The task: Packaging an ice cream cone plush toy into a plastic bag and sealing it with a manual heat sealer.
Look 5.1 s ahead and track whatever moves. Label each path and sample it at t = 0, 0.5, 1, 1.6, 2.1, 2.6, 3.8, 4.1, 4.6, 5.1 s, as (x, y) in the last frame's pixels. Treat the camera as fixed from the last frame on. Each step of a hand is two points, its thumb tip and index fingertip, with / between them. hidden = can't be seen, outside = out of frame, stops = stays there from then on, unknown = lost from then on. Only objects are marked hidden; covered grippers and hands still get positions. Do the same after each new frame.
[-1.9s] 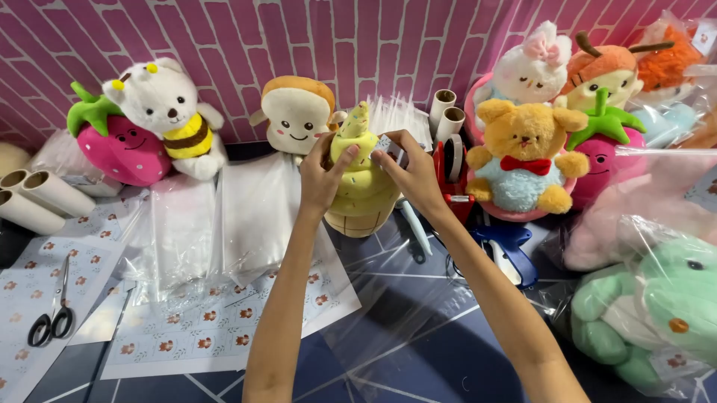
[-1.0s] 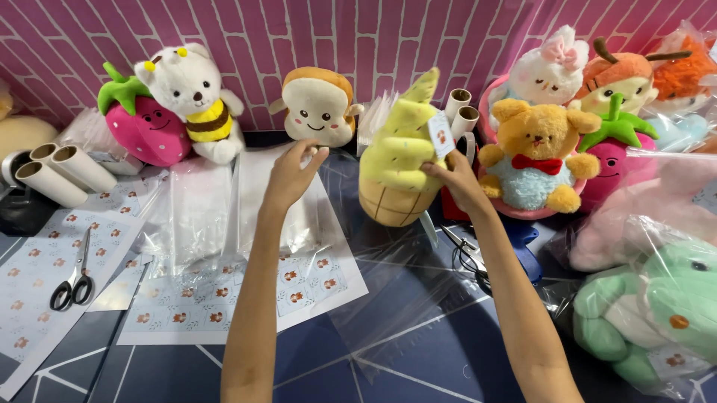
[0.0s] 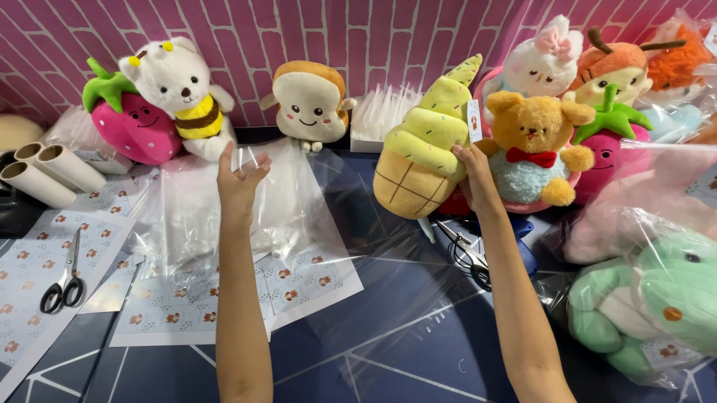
yellow ice cream cone plush toy: (427, 148) (441, 140) (488, 120) (471, 123) (461, 126) (459, 128) (361, 156) (367, 148) (394, 141) (389, 153)
clear plastic bag: (336, 263) (348, 263) (383, 282) (394, 277) (393, 277) (390, 287) (387, 290) (389, 292) (392, 292) (375, 291)
left hand: (267, 168)/(229, 144) (283, 174)/(275, 149) (367, 176)/(363, 169) (339, 163)/(322, 176) (326, 163)/(319, 170) (325, 196)/(320, 208) (334, 218)/(336, 175) (327, 219)/(328, 183) (354, 210)/(357, 207) (346, 206)/(346, 200)
right hand: (452, 140)/(445, 141) (482, 129)/(460, 123) (540, 111)/(502, 105) (529, 112)/(489, 106) (518, 118)/(481, 112) (514, 119)/(475, 111) (396, 131)/(369, 154) (400, 122)/(382, 143) (424, 122)/(418, 136) (406, 140)/(413, 139)

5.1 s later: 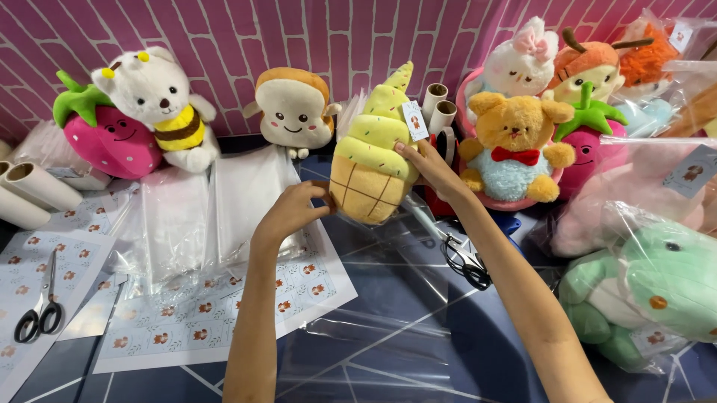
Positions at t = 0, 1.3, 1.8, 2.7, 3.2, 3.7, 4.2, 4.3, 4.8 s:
yellow ice cream cone plush toy: (374, 157) (342, 166) (339, 165) (357, 204) (362, 218) (364, 229) (363, 238) stops
clear plastic bag: (367, 297) (376, 286) (386, 276) (375, 279) (377, 274) stops
left hand: (334, 212)/(334, 207) (341, 199)/(310, 147) (332, 193)/(307, 145) (321, 180)/(316, 188) (312, 170)/(313, 178) (338, 178)/(328, 162) (339, 180)/(339, 167) (338, 178)/(340, 166) (335, 175)/(335, 156)
right hand: (391, 143)/(397, 142) (388, 175)/(382, 155) (410, 147)/(397, 147) (413, 156)/(400, 162) (421, 152)/(407, 163) (410, 157)/(402, 168) (402, 153)/(395, 169) (398, 160)/(394, 177) (394, 161)/(394, 178)

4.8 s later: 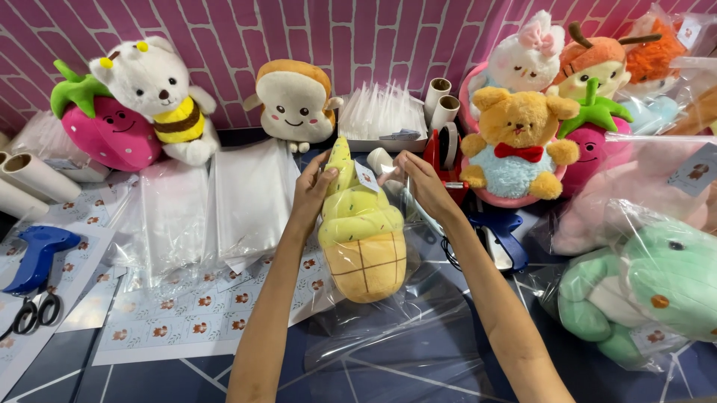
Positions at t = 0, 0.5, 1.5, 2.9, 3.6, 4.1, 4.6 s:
yellow ice cream cone plush toy: (362, 231) (364, 228) (355, 235) (366, 212) (358, 217) (362, 215) (382, 213)
clear plastic bag: (379, 266) (378, 261) (366, 244) (366, 220) (360, 213) (364, 203) (371, 180)
left hand: (335, 169)/(336, 150) (317, 158)/(324, 165) (289, 134)/(301, 140) (344, 179)/(308, 143) (290, 155)/(288, 147) (332, 238)/(318, 160) (349, 227)/(315, 156)
right hand: (396, 155)/(395, 172) (415, 144)/(406, 155) (395, 162)/(391, 159) (406, 172)/(405, 154) (412, 181)/(397, 178) (428, 172)/(407, 168) (423, 160)/(403, 152)

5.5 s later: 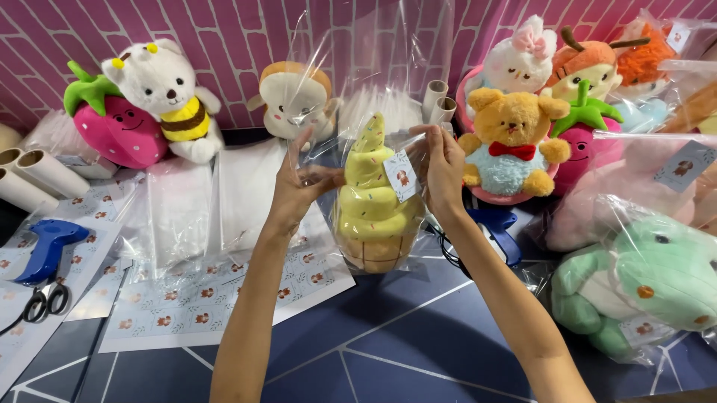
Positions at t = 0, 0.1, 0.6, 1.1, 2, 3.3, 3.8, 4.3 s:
yellow ice cream cone plush toy: (376, 201) (377, 201) (381, 196) (382, 198) (387, 196) (386, 182) (411, 203) (368, 206)
clear plastic bag: (372, 146) (372, 143) (369, 139) (376, 141) (387, 160) (396, 148) (422, 170) (378, 181)
left hand: (347, 180)/(311, 126) (346, 179)/(310, 126) (317, 156)/(311, 138) (283, 128)/(289, 135) (310, 135)/(315, 98) (429, 174)/(415, 146) (381, 144)/(383, 143) (299, 125)/(301, 123)
right hand: (434, 127)/(408, 127) (432, 125)/(407, 126) (464, 124)/(436, 121) (466, 124)/(438, 119) (459, 123)/(456, 141) (472, 115)/(451, 115) (506, 168)/(414, 139) (492, 136)/(485, 132)

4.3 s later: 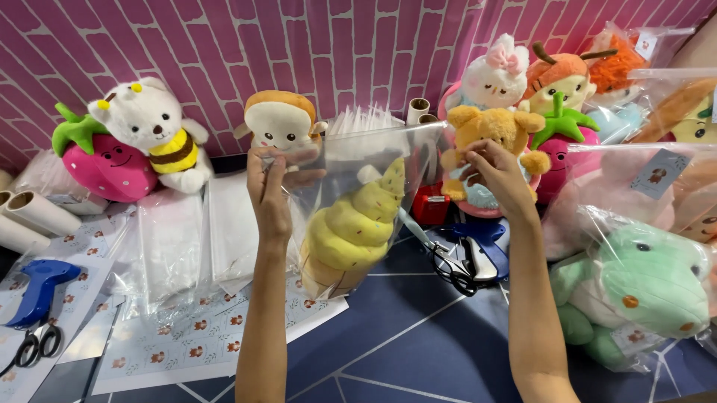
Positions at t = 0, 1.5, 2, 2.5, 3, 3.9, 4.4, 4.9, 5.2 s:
yellow ice cream cone plush toy: (351, 233) (364, 199) (365, 198) (379, 192) (380, 189) (365, 206) (355, 206) stops
clear plastic bag: (358, 207) (344, 173) (346, 163) (370, 157) (368, 155) (355, 174) (353, 177) (352, 182) (354, 185)
left hand: (278, 159)/(280, 156) (347, 231)/(317, 193) (347, 234)/(325, 202) (339, 253)/(315, 183) (351, 238)/(338, 225) (352, 245)/(331, 221) (340, 233)/(313, 178) (312, 189)/(316, 176) (275, 160)/(284, 148)
right hand: (470, 154)/(464, 151) (383, 220)/(392, 163) (374, 212)/(389, 158) (401, 190)/(411, 160) (405, 194)/(405, 159) (388, 211)/(385, 170) (387, 211)/(382, 182) (409, 194)/(402, 160) (433, 132)/(424, 113)

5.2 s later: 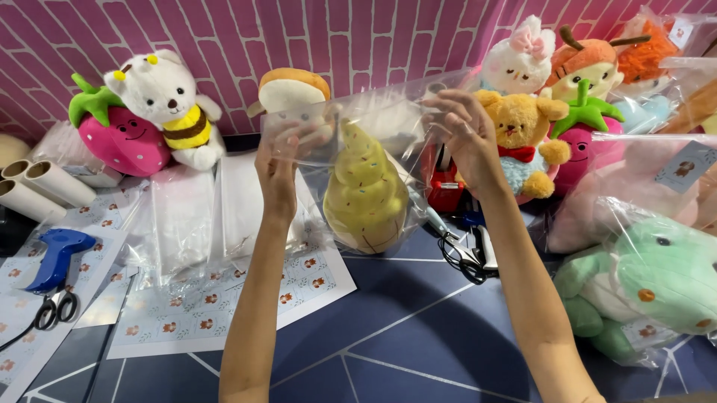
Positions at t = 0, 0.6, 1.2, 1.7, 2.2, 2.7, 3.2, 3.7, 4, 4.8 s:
left hand: (288, 137)/(298, 125) (278, 111)/(292, 105) (270, 104)/(268, 90) (264, 100)/(261, 101) (279, 115)/(273, 105) (266, 125)/(271, 96) (284, 126)/(268, 103) (275, 126)/(279, 123) (267, 120)/(272, 114) (275, 121)/(274, 119)
right hand: (451, 115)/(442, 95) (455, 108)/(455, 91) (466, 104)/(465, 98) (466, 92)/(464, 82) (498, 97)/(464, 57) (444, 110)/(441, 112) (449, 109)/(443, 108) (445, 116)/(438, 119) (447, 96)/(445, 109) (450, 112)/(451, 88)

